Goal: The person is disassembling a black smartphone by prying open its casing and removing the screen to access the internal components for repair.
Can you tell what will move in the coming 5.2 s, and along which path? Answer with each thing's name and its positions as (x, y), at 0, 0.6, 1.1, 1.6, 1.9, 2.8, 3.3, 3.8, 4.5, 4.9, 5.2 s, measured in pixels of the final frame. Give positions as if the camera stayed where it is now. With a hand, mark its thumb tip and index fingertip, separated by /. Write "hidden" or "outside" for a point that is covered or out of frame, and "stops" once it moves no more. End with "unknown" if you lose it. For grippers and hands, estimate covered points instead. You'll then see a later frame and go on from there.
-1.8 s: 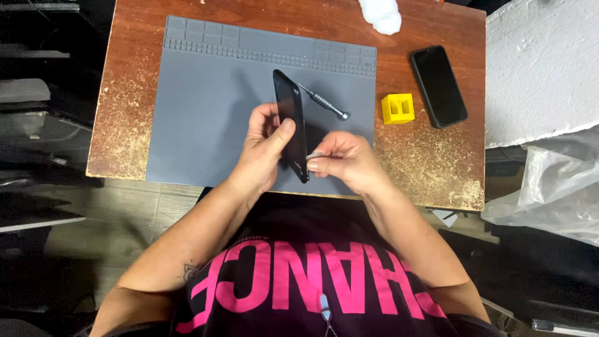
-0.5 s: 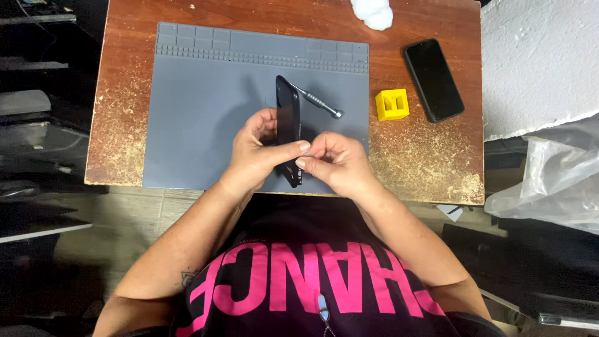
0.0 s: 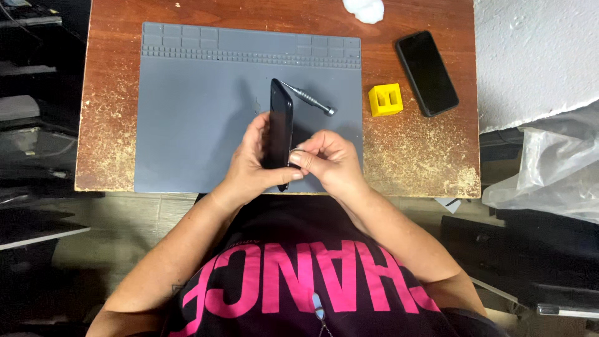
black smartphone with cracked screen: (279, 133) (282, 136) (287, 136) (290, 135) (291, 137) (282, 135) (278, 120) (283, 127) (277, 128) (273, 125) (272, 137)
clear plastic pry pick: (295, 153) (296, 152) (296, 149) (300, 147) (301, 154) (312, 134) stops
left hand: (302, 178)/(275, 115) (297, 177)/(276, 119) (296, 165)/(279, 152) (293, 164)/(280, 158) (294, 171)/(281, 158) (294, 159)/(279, 154) (291, 151)/(276, 146) (295, 168)/(282, 156) (290, 163)/(275, 153) (286, 160)/(267, 148) (275, 158)/(262, 147)
right hand: (292, 155)/(300, 149) (296, 147)/(304, 145) (295, 147)/(304, 144) (296, 150)/(302, 146) (301, 154)/(304, 148) (308, 137)/(310, 119) (287, 178)/(293, 133) (288, 188)/(288, 127) (295, 184)/(291, 125) (288, 185)/(286, 125) (299, 150)/(302, 134)

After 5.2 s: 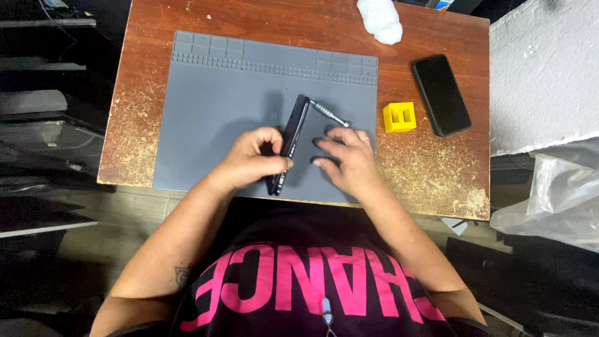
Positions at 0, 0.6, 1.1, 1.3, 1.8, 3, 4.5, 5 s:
black smartphone with cracked screen: (288, 145) (293, 152) (297, 153) (298, 151) (298, 153) (297, 154) stops
clear plastic pry pick: (327, 146) (327, 146) (330, 145) (333, 148) (325, 143) (323, 149) (319, 152) (314, 150)
left hand: (290, 166)/(278, 155) (287, 166)/(285, 155) (288, 162)/(293, 152) (288, 161)/(294, 153) (294, 162)/(295, 156) (294, 162)/(295, 158) (289, 161)/(304, 154) (291, 159)/(301, 155)
right hand: (313, 160)/(318, 144) (329, 151)/(328, 133) (332, 150)/(338, 140) (336, 151)/(341, 146) (323, 147)/(325, 151) (325, 147)/(328, 153) (319, 154)/(324, 157) (315, 145)/(322, 149)

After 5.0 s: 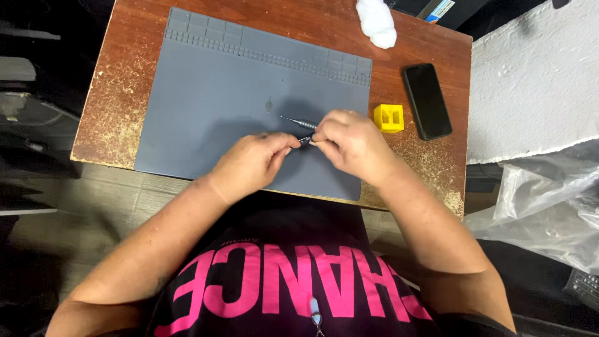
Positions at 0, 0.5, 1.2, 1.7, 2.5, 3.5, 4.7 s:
black smartphone with cracked screen: (290, 147) (289, 136) (291, 134) (289, 133) (291, 134) (296, 141) (294, 139)
clear plastic pry pick: (312, 141) (308, 133) (318, 136) (325, 138) hidden (331, 142) (327, 145)
left hand: (287, 150)/(297, 146) (295, 145)/(297, 136) (294, 141)/(297, 139) (293, 139)/(297, 136) (294, 142)/(298, 138) (295, 149)/(304, 145) (293, 147)/(300, 142)
right hand: (313, 137)/(320, 142) (311, 129)/(316, 130) (330, 129)/(333, 135) (327, 135)/(328, 135) (323, 134)/(325, 136) (331, 144)/(331, 145) (326, 148)/(324, 145)

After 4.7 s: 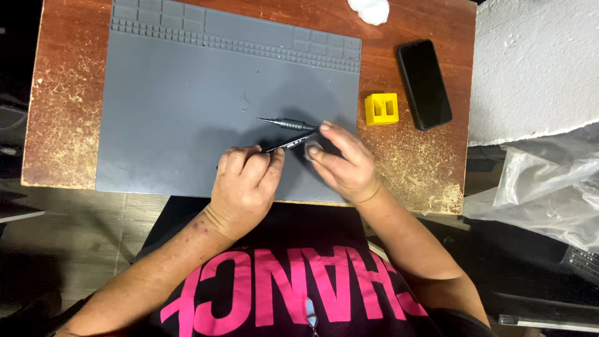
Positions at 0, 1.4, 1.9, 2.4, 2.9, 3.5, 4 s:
black smartphone with cracked screen: (273, 149) (275, 148) (275, 148) (279, 150) (274, 151) (259, 146) (221, 131)
black phone back cover: hidden hidden hidden (281, 144) (265, 140) (290, 83) (277, 55)
left hand: (273, 160)/(281, 153) (273, 162)/(283, 154) (268, 161)/(281, 151) (278, 160)/(285, 154) (272, 161)/(284, 150) (242, 151)/(245, 136) (206, 135)/(198, 120)
right hand: (311, 154)/(308, 152) (331, 130)/(330, 127) (349, 48)/(344, 45) (309, 134)/(303, 132) (309, 131)/(307, 134) (334, 92)/(329, 94) (321, 58)/(315, 68)

